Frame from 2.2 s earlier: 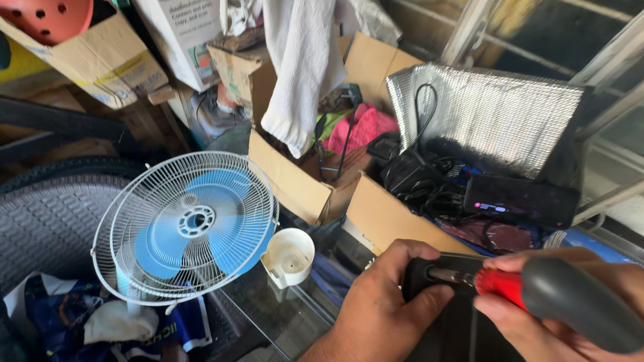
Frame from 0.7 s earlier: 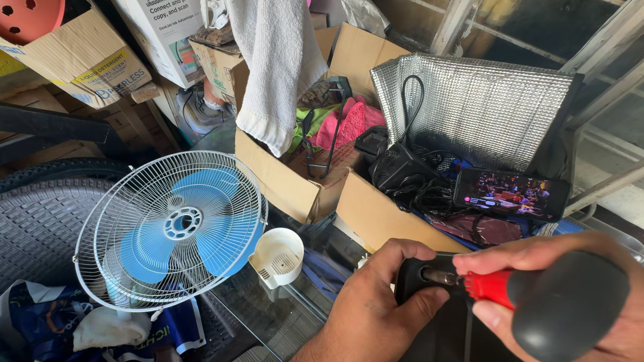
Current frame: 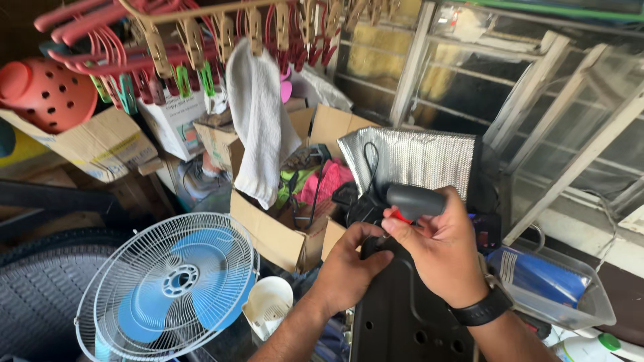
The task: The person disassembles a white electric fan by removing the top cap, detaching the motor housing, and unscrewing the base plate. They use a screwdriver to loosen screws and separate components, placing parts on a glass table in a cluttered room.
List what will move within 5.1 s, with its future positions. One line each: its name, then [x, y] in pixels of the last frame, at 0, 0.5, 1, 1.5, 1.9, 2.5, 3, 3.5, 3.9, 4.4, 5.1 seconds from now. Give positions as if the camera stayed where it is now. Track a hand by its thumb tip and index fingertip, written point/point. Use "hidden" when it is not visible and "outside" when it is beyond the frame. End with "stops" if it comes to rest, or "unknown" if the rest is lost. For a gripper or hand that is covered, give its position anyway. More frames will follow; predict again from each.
red and grey T-handle screwdriver: [408, 207] [401, 214] [403, 230] [404, 222] [389, 234] [383, 243] [371, 258] [386, 256] [386, 250] [367, 256] [394, 255]
fan stand with black base plate and cord: [411, 317] [419, 311] [420, 313] [405, 316] [402, 321] [424, 339] [421, 345] [416, 342] [415, 340] [414, 339] [403, 339]
left hand: [390, 257]/[383, 240] [381, 255]/[375, 236] [388, 256]/[389, 238] [388, 255]/[384, 247] [379, 262]/[378, 249] [368, 273]/[363, 264] [362, 277]/[364, 264] [368, 279]/[365, 264] [360, 278]/[361, 261] [369, 282]/[368, 259] [364, 276]/[363, 254]
right hand: [394, 222]/[409, 199] [388, 230]/[387, 199] [395, 252]/[387, 228] [389, 249]/[417, 193] [388, 248]/[401, 189] [361, 263]/[372, 233] [363, 273]/[368, 211] [358, 272]/[369, 213] [355, 270]/[357, 218] [364, 275]/[359, 220] [368, 269]/[364, 237]

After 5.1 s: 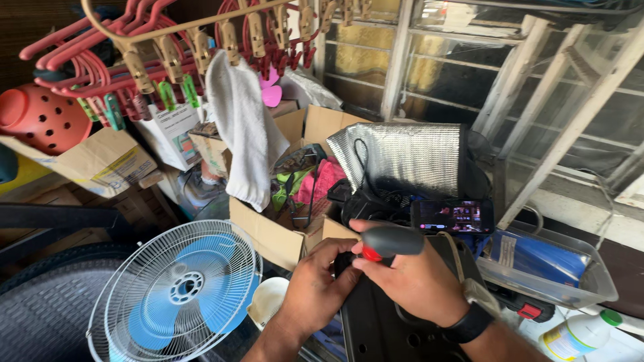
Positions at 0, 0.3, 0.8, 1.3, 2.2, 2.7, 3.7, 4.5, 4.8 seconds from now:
red and grey T-handle screwdriver: [383, 245] [383, 233] [371, 230] [381, 229] [392, 228] [393, 226] [484, 254] outside outside
fan stand with black base plate and cord: [397, 327] [405, 324] [402, 321] [397, 321] [402, 328] [399, 325] [407, 311] outside outside
left hand: [357, 269]/[355, 247] [356, 266]/[357, 250] [358, 268]/[353, 247] [357, 272]/[351, 246] [363, 272]/[353, 244] [355, 267]/[353, 248] [328, 275]/[322, 255] outside outside
right hand: [358, 261]/[353, 230] [357, 262]/[348, 227] [356, 259]/[343, 219] [353, 261]/[354, 241] [359, 257]/[354, 226] [360, 257]/[354, 229] [471, 272]/[471, 270] outside outside

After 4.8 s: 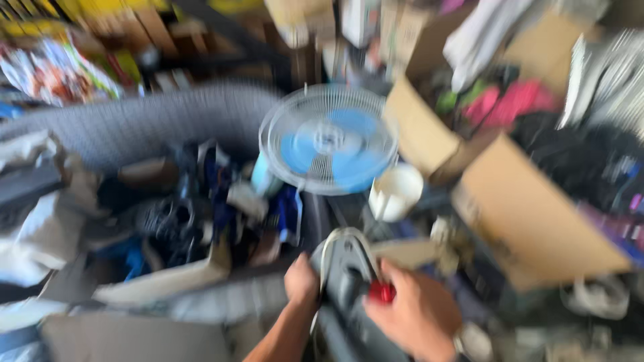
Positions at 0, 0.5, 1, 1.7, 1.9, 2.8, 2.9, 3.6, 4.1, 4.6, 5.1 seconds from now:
red and grey T-handle screwdriver: [364, 290] [487, 282] outside outside outside [608, 153] [606, 151] [601, 151] [562, 204] [558, 201] [539, 190]
fan stand with black base plate and cord: [347, 307] [424, 312] [534, 338] [555, 309] [568, 301] [543, 284] [543, 284] [544, 283] [523, 294] [523, 307] [507, 299]
left hand: [302, 260]/[312, 271] [332, 246]/[355, 247] [437, 246]/[455, 222] [486, 233]/[493, 198] [505, 229]/[514, 196] [513, 215]/[525, 186] [516, 214]/[528, 185] [518, 214]/[528, 184] [488, 214]/[507, 193] [468, 217]/[482, 204] [470, 223]/[483, 205]
right hand: [366, 302]/[377, 264] [462, 291]/[474, 287] outside/[641, 352] outside outside [569, 168]/[552, 144] [565, 166]/[550, 144] [556, 170]/[548, 146] [546, 224]/[553, 152] [549, 220]/[559, 158] [532, 193]/[549, 140]

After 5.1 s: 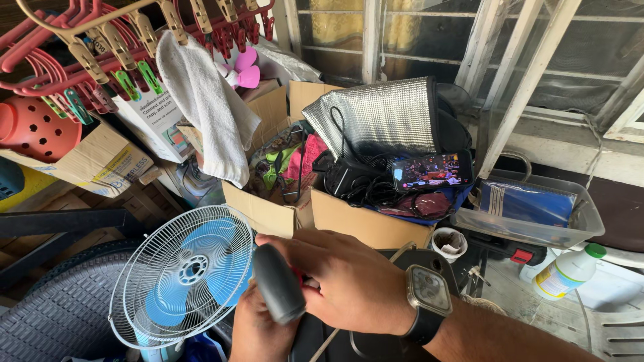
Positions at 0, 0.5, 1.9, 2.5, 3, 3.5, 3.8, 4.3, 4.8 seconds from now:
red and grey T-handle screwdriver: [280, 283] [304, 254] outside outside [408, 235] [441, 185] [435, 173] [455, 178] [485, 209]
fan stand with black base plate and cord: [362, 342] [365, 338] outside outside [335, 325] [386, 266] [387, 253] [409, 255] [430, 277]
left hand: [306, 294]/[302, 276] [315, 288]/[310, 269] outside outside [228, 337]/[236, 318] [258, 351]/[268, 337] outside outside [316, 349]/[317, 349]
right hand: [281, 285]/[260, 244] [300, 282]/[298, 268] outside outside [411, 282]/[400, 247] [445, 221]/[436, 214] [435, 204]/[435, 205] [455, 211]/[453, 214] [484, 240]/[469, 229]

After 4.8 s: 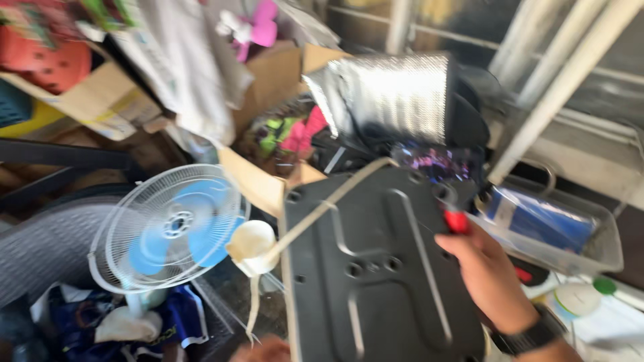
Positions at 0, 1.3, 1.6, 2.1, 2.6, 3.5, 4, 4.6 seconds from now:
red and grey T-handle screwdriver: [456, 209] [500, 207] [400, 207] [380, 226] [359, 205] [348, 225] [345, 156] [352, 174]
fan stand with black base plate and cord: [377, 269] [337, 329] [321, 329] [332, 322] [325, 298] [306, 290] [332, 279] [337, 295]
left hand: [265, 319]/[268, 319] [342, 264]/[359, 234] [333, 245]/[344, 237] [346, 248]/[368, 236] [358, 250]/[371, 227] [298, 162]/[322, 164] [260, 126]/[287, 131] [324, 202]/[330, 194]
right hand: [446, 242]/[436, 228] [513, 223]/[484, 197] [394, 236]/[385, 204] [368, 255]/[369, 221] [337, 226]/[367, 199] [330, 243]/[341, 216] [323, 179]/[334, 153] [335, 202]/[334, 178]

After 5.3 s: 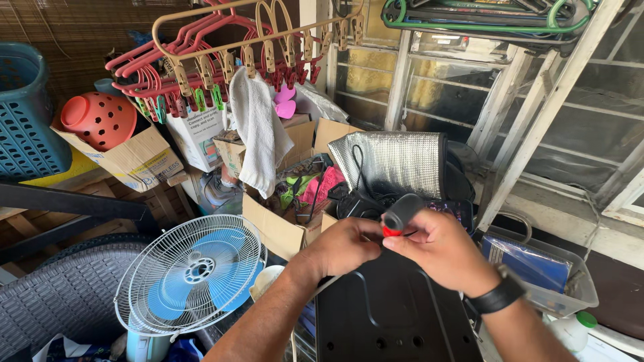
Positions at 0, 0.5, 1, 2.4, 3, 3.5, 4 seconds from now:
fan stand with black base plate and cord: [392, 312] [401, 313] [397, 308] [406, 313] [404, 317] [403, 317] [404, 312]
left hand: [379, 254]/[392, 244] [386, 255]/[394, 248] [394, 257]/[398, 253] [391, 261]/[398, 253] [391, 259]/[396, 252] [397, 260]/[389, 252] [392, 256]/[392, 247]
right hand: [388, 243]/[384, 227] [394, 246]/[390, 232] [404, 213]/[418, 190] [404, 219]/[405, 203] [417, 215]/[387, 222] [405, 221]/[383, 201] [420, 217]/[405, 185]

